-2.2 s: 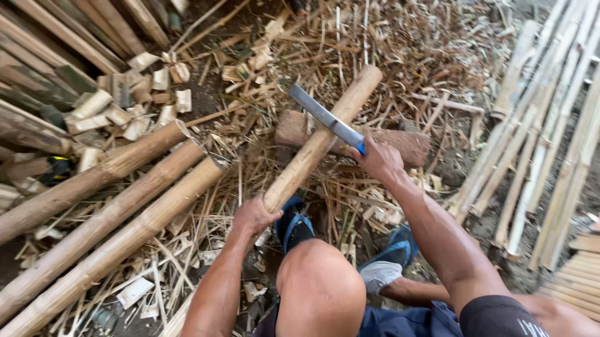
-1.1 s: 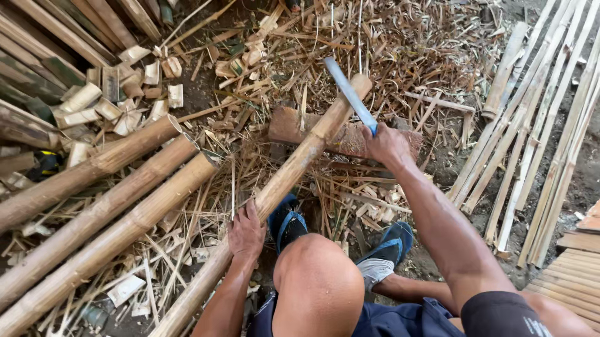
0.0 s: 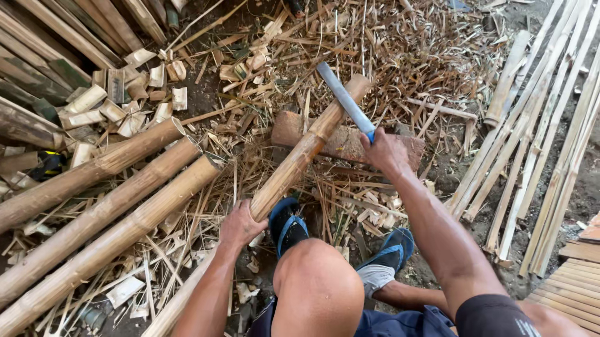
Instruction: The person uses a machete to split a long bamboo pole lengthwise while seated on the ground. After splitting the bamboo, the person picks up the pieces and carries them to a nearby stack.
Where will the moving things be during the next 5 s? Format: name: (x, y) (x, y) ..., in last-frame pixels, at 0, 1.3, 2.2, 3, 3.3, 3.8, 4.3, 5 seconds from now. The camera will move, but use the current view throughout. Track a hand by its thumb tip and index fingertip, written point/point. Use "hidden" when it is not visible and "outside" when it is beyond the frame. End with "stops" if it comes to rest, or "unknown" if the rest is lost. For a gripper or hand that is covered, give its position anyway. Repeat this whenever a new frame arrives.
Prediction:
machete with blue handle: (348, 103) (277, 190) (346, 114) (360, 102) (271, 191) (273, 179) (330, 118) (298, 148)
left hand: (269, 224)/(249, 202) (269, 220)/(247, 210) (269, 219)/(248, 197) (271, 223)/(249, 211) (269, 220)/(252, 212) (268, 222)/(252, 218) (266, 219)/(249, 199) (269, 217)/(247, 206)
right hand: (362, 136)/(376, 143) (312, 202)/(327, 194) (364, 144)/(376, 150) (368, 133)/(379, 148) (311, 210)/(327, 197) (308, 201)/(324, 190) (345, 151)/(361, 151) (321, 179)/(338, 177)

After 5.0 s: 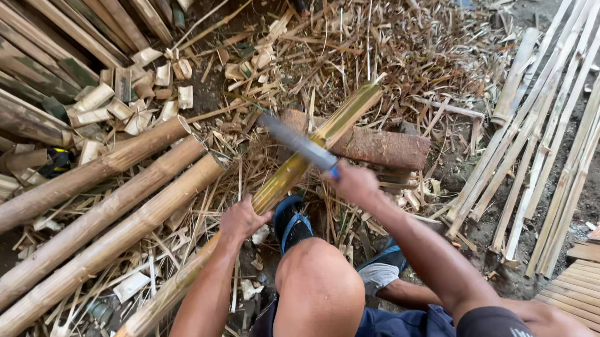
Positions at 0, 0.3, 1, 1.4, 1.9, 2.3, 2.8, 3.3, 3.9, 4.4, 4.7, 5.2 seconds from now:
machete with blue handle: (302, 146) (358, 107) (325, 139) (386, 142) (381, 139) (381, 139) (381, 139) hidden hidden hidden hidden hidden
yellow-green streaked bamboo pole: (244, 220) (241, 222) (238, 215) (241, 215) (154, 235) outside outside (2, 305) outside outside outside (19, 321)
tan bamboo pole: (66, 187) (66, 187) (66, 187) (66, 187) (66, 187) (66, 187) (66, 187) outside (2, 242) outside outside outside
tan bamboo pole: (80, 234) (80, 234) (80, 234) (80, 234) (80, 234) (80, 234) (80, 234) (80, 234) (80, 234) (80, 234) outside hidden
tan bamboo pole: (98, 253) (98, 253) (98, 253) (98, 253) (98, 253) (98, 253) (98, 253) (98, 253) (98, 253) outside outside outside
left hand: (272, 214)/(250, 203) (272, 215)/(251, 204) (268, 211)/(252, 197) (267, 216)/(261, 175) (244, 200)/(247, 150) (130, 271)/(127, 205) (100, 260)/(88, 215) (99, 254)/(62, 241) (21, 301)/(12, 328) (11, 308)/(48, 334) (3, 324)/(51, 333) (16, 314)/(59, 319)
right hand: (325, 177)/(341, 175) (362, 147)/(371, 154) (349, 166)/(364, 163) (376, 178)/(394, 178) (319, 176)/(320, 141) (220, 194)/(175, 180) (158, 219)/(121, 192) (104, 207)/(85, 184) (92, 213)/(73, 187) (45, 255)/(38, 226) (19, 251)/(38, 234) (11, 289)/(24, 262)

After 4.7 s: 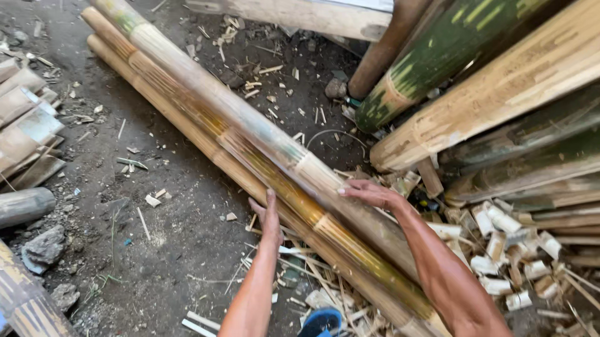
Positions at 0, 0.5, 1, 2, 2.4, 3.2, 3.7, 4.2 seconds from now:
yellow-green streaked bamboo pole: (267, 176) (264, 186) (265, 207) (256, 213) hidden hidden hidden hidden
tan bamboo pole: (300, 164) (285, 167) (289, 186) (316, 191) outside hidden hidden hidden
tan bamboo pole: (248, 183) (247, 189) (212, 167) hidden hidden hidden hidden hidden
left hand: (272, 195)/(249, 203) (277, 194)/(259, 200) (277, 224)/(283, 216) (275, 254)/(292, 220) outside/(580, 319) unknown
right hand: (342, 195)/(342, 178) (301, 188)/(312, 168) (308, 186)/(311, 188) (368, 223)/(344, 172) unknown

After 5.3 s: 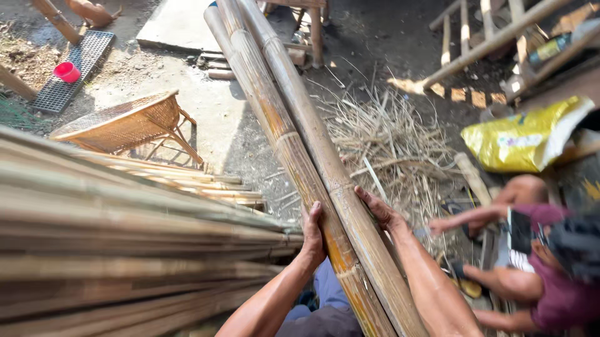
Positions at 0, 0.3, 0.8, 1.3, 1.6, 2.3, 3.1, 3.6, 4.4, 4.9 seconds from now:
yellow-green streaked bamboo pole: (317, 201) (299, 135) (244, 65) (200, 16) outside outside outside outside outside outside
tan bamboo pole: (342, 192) (323, 127) (261, 56) (214, 7) outside outside outside outside outside outside
left hand: (319, 205)/(314, 193) (302, 124)/(303, 120) (239, 41)/(243, 48) outside outside outside outside outside outside outside
right hand: (358, 190)/(346, 195) (331, 108)/(324, 122) (263, 26)/(262, 45) outside outside outside outside outside outside outside

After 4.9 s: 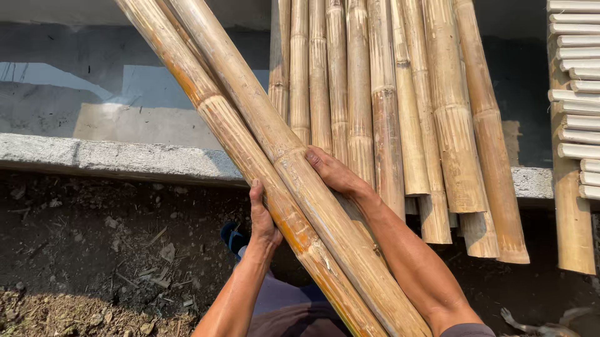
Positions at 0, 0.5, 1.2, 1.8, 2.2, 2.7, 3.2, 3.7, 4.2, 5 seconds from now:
yellow-green streaked bamboo pole: (262, 178) (205, 115) (194, 63) (211, 65) (220, 69) (192, 55) (166, 34) (166, 34) (154, 21) (156, 24)
tan bamboo pole: (295, 164) (234, 115) (220, 57) (216, 53) (221, 66) (221, 66) (213, 54) (200, 58) (182, 32) (163, 30)
tan bamboo pole: hidden hidden outside (124, 21) (105, 44) (120, 35) (108, 24) (108, 24) (114, 13) (132, 23)
tan bamboo pole: hidden hidden (149, 21) (142, 39) (145, 63) (129, 44) (115, 22) (109, 35) (105, 22) (105, 22)
left hand: (256, 181)/(278, 167) (169, 96)/(195, 98) (164, 53)/(162, 56) (195, 140)/(197, 118) (180, 206)/(173, 187) (160, 168)/(151, 145) (167, 175)/(147, 144) (145, 169)/(126, 139) (177, 168)/(182, 148) (179, 164)/(182, 147)
right hand: (307, 153)/(305, 148) (235, 100)/(236, 104) (183, 54)/(220, 52) (227, 204)/(247, 201) (218, 268)/(236, 265) (197, 204)/(211, 222) (228, 224)/(230, 236) (213, 205)/(233, 219) (200, 177)/(220, 186) (188, 210)/(217, 204)

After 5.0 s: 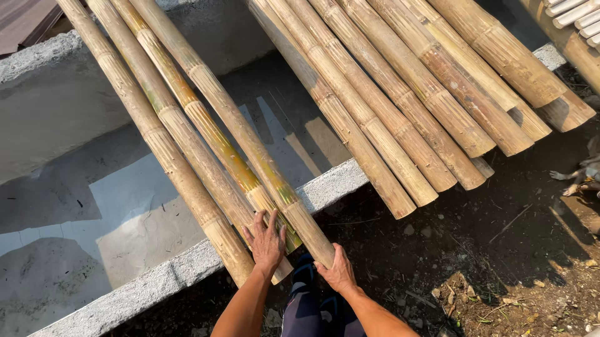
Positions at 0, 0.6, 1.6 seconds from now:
yellow-green streaked bamboo pole: (199, 114) (207, 127) (207, 127)
tan bamboo pole: (225, 112) (246, 97) (306, 94)
left hand: (284, 227)/(274, 211) (290, 227)/(275, 204) (444, 204)/(456, 197)
right hand: (316, 262)/(333, 241) (301, 226)/(322, 203) (434, 209)/(431, 203)

